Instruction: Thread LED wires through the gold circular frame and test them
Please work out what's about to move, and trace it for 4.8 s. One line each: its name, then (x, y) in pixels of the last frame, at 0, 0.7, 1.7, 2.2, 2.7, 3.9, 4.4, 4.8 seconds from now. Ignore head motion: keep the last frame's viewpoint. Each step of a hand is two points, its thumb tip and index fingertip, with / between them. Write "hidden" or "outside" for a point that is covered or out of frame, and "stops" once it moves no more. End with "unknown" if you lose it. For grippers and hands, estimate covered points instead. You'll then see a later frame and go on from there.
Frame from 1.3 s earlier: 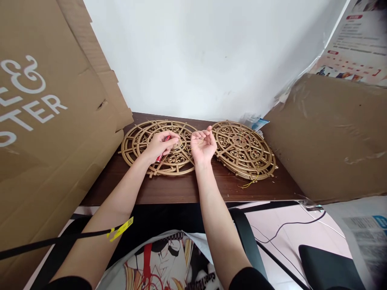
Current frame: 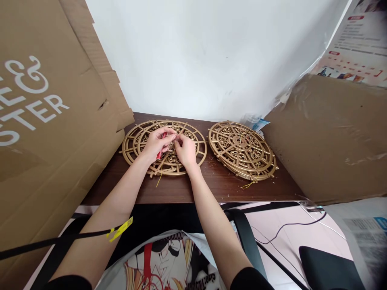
small red glue tube: (161, 148) hidden hidden (158, 136) (159, 138) (161, 139) (161, 139) (158, 137)
thin gold wire: (169, 151) (185, 138) (186, 136) (192, 132) (181, 120) (172, 135) (174, 135) (174, 132)
left hand: (177, 136)/(175, 134) (173, 144)/(177, 141) (173, 138)/(174, 139) (171, 135)/(172, 135) (173, 137)/(174, 137) (173, 137)/(175, 136) (176, 139)/(177, 136) (173, 133)/(175, 131)
right hand: (177, 141)/(172, 142) (178, 138)/(175, 139) (176, 137)/(175, 141) (182, 131)/(180, 135) (183, 136)/(194, 126) (172, 136)/(170, 135) (176, 132)/(174, 132) (174, 134)/(172, 134)

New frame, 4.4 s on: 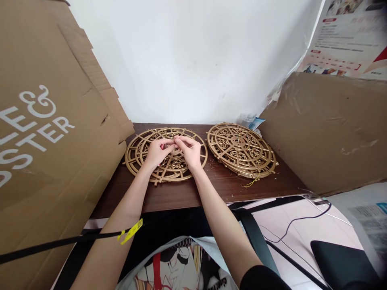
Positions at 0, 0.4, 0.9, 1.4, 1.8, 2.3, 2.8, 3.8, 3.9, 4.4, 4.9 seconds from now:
small red glue tube: (163, 147) (160, 146) (161, 151) (160, 151) (161, 152) (161, 151) (161, 153) (163, 158) (164, 155) stops
left hand: (177, 146)/(178, 143) (173, 140)/(175, 138) (174, 140)/(174, 140) (173, 140)/(172, 139) (174, 141)/(174, 140) (173, 140)/(173, 139) (175, 140)/(175, 138) (168, 139)/(167, 136) (168, 141)/(168, 136) (169, 144)/(169, 139) (171, 144)/(171, 140)

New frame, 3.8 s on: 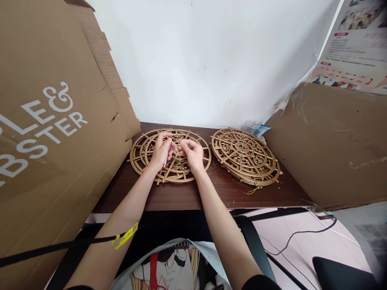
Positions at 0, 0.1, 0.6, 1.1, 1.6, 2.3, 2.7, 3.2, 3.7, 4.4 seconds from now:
left hand: (173, 139)/(172, 136) (173, 141)/(173, 136) (173, 144)/(174, 139) (175, 144)/(176, 140) (175, 144)/(175, 140) (175, 144)/(175, 140) (176, 144)/(175, 141) (176, 144)/(175, 141) (176, 144)/(175, 140) (181, 145)/(178, 142)

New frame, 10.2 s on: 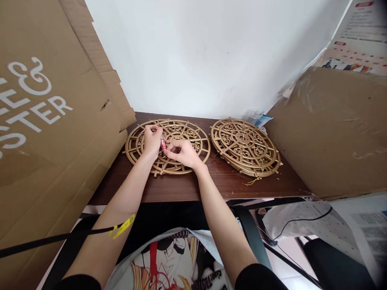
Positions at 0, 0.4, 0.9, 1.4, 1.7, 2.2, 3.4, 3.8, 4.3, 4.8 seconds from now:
thin gold wire: (166, 151) (166, 151) (166, 151) (166, 151) (167, 151) (167, 150) (166, 151) (170, 140) (179, 134) (177, 134)
left hand: (161, 130)/(156, 127) (162, 130)/(156, 127) (162, 130)/(156, 127) (162, 130)/(156, 127) (162, 130)/(157, 127) (162, 129)/(157, 127) (163, 128)/(159, 127) (161, 124)/(157, 126) (175, 128)/(170, 130) (176, 128)/(174, 130)
right hand: (165, 153)/(167, 157) (165, 152)/(169, 156) (165, 153)/(168, 156) (165, 153)/(168, 157) (166, 153)/(169, 157) (166, 153)/(169, 157) (164, 153)/(167, 157) (170, 141)/(170, 143) (180, 133)/(178, 137) (177, 133)/(176, 136)

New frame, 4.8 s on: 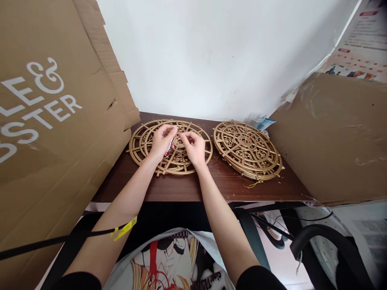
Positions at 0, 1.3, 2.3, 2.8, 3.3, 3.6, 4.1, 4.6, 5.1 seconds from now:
thin gold wire: (180, 135) (184, 133) (177, 136) (191, 139) (192, 135) (192, 138) hidden hidden hidden
left hand: (180, 129)/(178, 130) (185, 136)/(184, 133) (178, 131)/(176, 131) (166, 126)/(163, 130) (165, 127)/(161, 131) (166, 128)/(162, 132) stops
right hand: (181, 134)/(179, 137) (186, 132)/(184, 137) (177, 138)/(177, 141) (166, 157)/(168, 159) (165, 156)/(169, 158) (167, 158)/(169, 159) stops

